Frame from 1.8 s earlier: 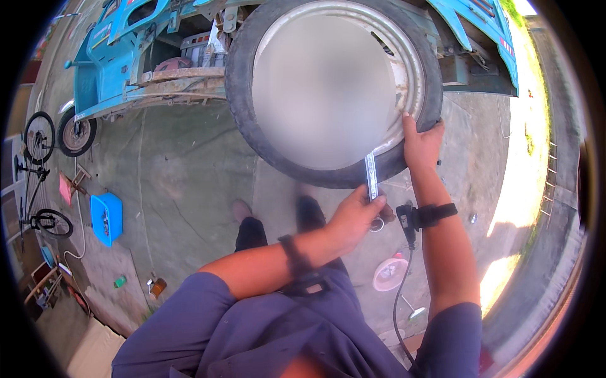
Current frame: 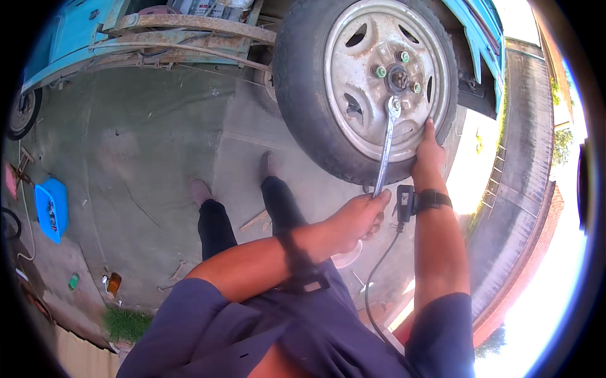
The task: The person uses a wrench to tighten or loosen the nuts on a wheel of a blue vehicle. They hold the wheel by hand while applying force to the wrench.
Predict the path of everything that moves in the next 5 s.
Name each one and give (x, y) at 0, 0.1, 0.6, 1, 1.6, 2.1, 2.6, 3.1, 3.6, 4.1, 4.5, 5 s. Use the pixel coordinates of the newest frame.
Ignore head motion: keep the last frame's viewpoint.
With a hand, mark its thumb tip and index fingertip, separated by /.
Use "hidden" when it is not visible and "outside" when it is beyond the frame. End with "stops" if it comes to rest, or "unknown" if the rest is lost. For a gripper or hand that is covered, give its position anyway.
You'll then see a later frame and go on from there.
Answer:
silver combination wrench: (386, 153) (384, 151) (396, 156) (399, 147) (403, 175) (261, 168) (252, 168) (308, 164) (346, 177) (374, 164) (388, 155) (335, 136)
silver-rimmed wheel with black tire: (388, 80) (384, 72) (370, 67) (363, 65) (363, 66) (373, 70) (374, 69) (371, 72) (369, 70) stops
green lug nut: (381, 72) (381, 72) (381, 72) (381, 72) (381, 72) (374, 84) (387, 98) (377, 93) (371, 91) (371, 91) (371, 92) (382, 100)
left hand: (386, 192)/(379, 210) (382, 186)/(373, 206) (406, 186)/(402, 205) (418, 181)/(416, 194) (402, 222)/(394, 228) (285, 234)/(284, 224) (274, 234)/(274, 223) (305, 233)/(302, 214) (348, 224)/(344, 218) (386, 201)/(382, 204) (409, 189)/(407, 191) (316, 166)/(313, 175)
right hand: (429, 121)/(429, 144) (425, 118)/(426, 139) (427, 103)/(436, 118) (429, 87)/(443, 97) (428, 86)/(442, 92) (400, 151)/(405, 148) (441, 109)/(442, 107) (425, 123)/(433, 124) (423, 122)/(437, 127) (422, 122)/(436, 128) (421, 123)/(438, 128) (433, 104)/(446, 99)

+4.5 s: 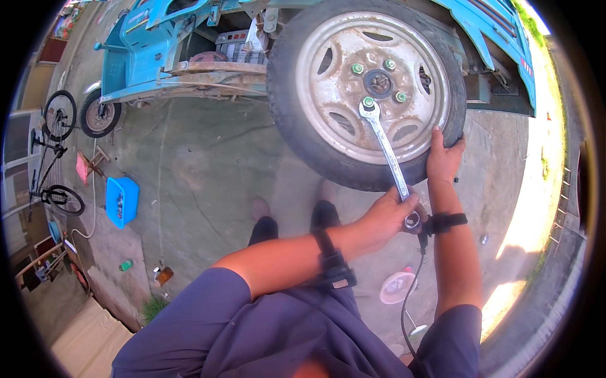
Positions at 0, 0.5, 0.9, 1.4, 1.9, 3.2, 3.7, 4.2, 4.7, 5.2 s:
silver combination wrench: (390, 160) (327, 142) (316, 99) (289, 124) (353, 175) (311, 119) (342, 173) (358, 169) (365, 162) (309, 135)
left hand: (415, 193)/(417, 198) (307, 166)/(311, 176) (289, 109)/(279, 115) (271, 146)/(267, 154) (356, 217)/(358, 213) (285, 136)/(281, 143) (328, 211)/(332, 209) (351, 216)/(351, 214) (364, 204)/(363, 202) (284, 155)/(280, 162)
right hand: (435, 127)/(462, 133) (446, 105)/(466, 99) (444, 100)/(465, 92) (444, 102)/(466, 96) (443, 109)/(466, 107) (441, 118)/(464, 118) (442, 115)/(465, 114) unknown

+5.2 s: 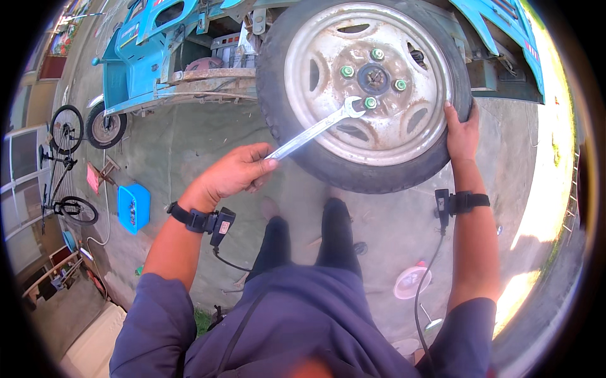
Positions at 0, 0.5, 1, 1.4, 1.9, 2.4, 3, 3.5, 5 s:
silver combination wrench: (305, 137) (356, 163) (311, 119) (327, 160) (368, 162) (318, 149) (380, 155) (324, 138) (364, 161)
silver-rimmed wheel with black tire: (371, 82) (373, 82) (372, 81) (371, 83) (374, 82) (391, 81) (391, 79) (390, 77) (375, 79)
left hand: (280, 160)/(278, 167) (354, 208)/(354, 208) (283, 139)/(279, 148) (310, 192)/(310, 197) (374, 205)/(371, 208) (306, 170)/(306, 174) (388, 194)/(383, 198) (318, 163)/(312, 170) (362, 190)/(365, 202)
right hand: (448, 103)/(471, 99) (449, 103)/(472, 98) (448, 103)/(472, 99) (449, 102)/(472, 97) (452, 100)/(473, 96) (459, 107)/(475, 107) (459, 107)/(476, 108) (451, 119)/(473, 123) (447, 111)/(472, 109)

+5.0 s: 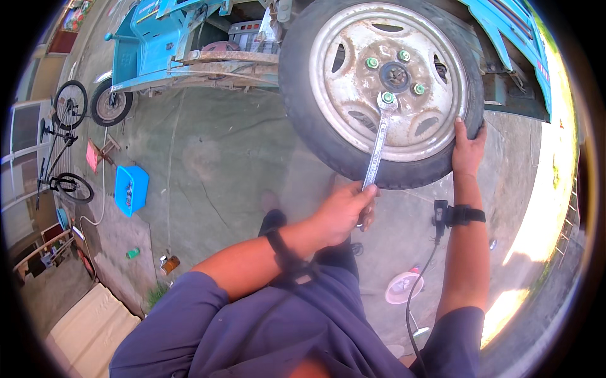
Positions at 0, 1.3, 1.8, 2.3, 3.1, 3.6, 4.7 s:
silver combination wrench: (376, 158) (381, 160) (399, 173) (361, 163) (378, 159) (374, 153) (379, 166)
silver-rimmed wheel with black tire: (390, 80) (413, 102) (402, 95) (398, 85) (395, 82) (396, 85) (392, 82)
left hand: (373, 186)/(374, 198) (372, 191)/(355, 212) (386, 193)/(382, 231) (358, 207)/(357, 218) (382, 190)/(381, 200) (375, 178)/(371, 200) (359, 198)/(358, 222)
right hand: (458, 118)/(481, 119) (473, 92)/(491, 114) (466, 75)/(489, 91) (466, 97)/(484, 123) (461, 117)/(475, 144) (461, 110)/(479, 136) (456, 99)/(481, 117)

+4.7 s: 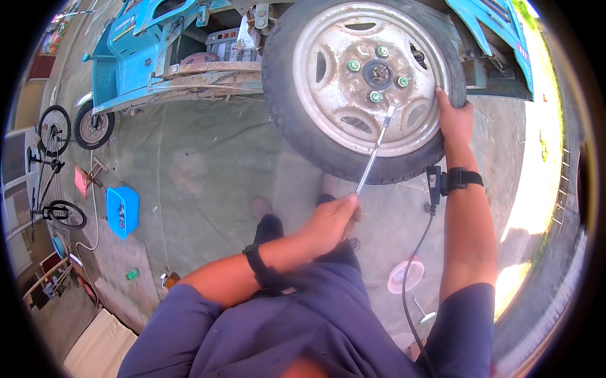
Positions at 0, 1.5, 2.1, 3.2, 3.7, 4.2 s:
silver combination wrench: (370, 163) (373, 157) (387, 155) (391, 174) (389, 164) (396, 156)
green lug nut: (375, 96) (387, 103) (394, 101) (386, 96) stops
left hand: (355, 196)/(356, 220) (362, 175)/(373, 195) (381, 169)/(386, 195) (374, 182)/(387, 211) (395, 196)/(392, 197) (410, 183)/(408, 188)
right hand: (439, 90)/(465, 104) (439, 65)/(470, 65) (439, 103)/(472, 122) (435, 109)/(461, 127) (436, 103)/(464, 115) (435, 104)/(465, 117)

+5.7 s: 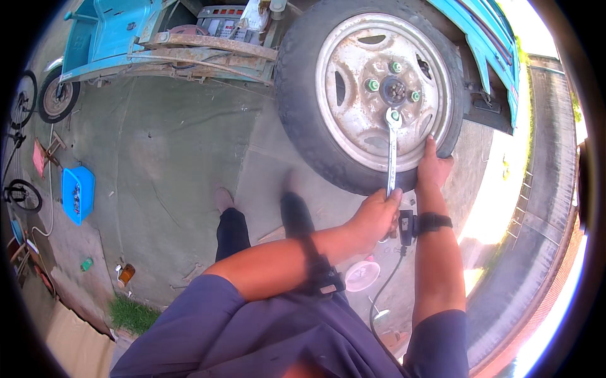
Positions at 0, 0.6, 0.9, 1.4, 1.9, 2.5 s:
silver combination wrench: (392, 170) (384, 170) (362, 188) (148, 222) (143, 249) (114, 233)
left hand: (400, 191)/(396, 207) (389, 179)/(390, 195) (363, 198)/(360, 214) (157, 218)/(165, 227) (146, 253)/(152, 256) (114, 234)/(122, 237)
right hand: (429, 138)/(445, 156) (412, 141)/(433, 149) (422, 152)/(417, 148) (401, 188)/(384, 186) (284, 186)/(294, 181) (216, 136)/(230, 133)

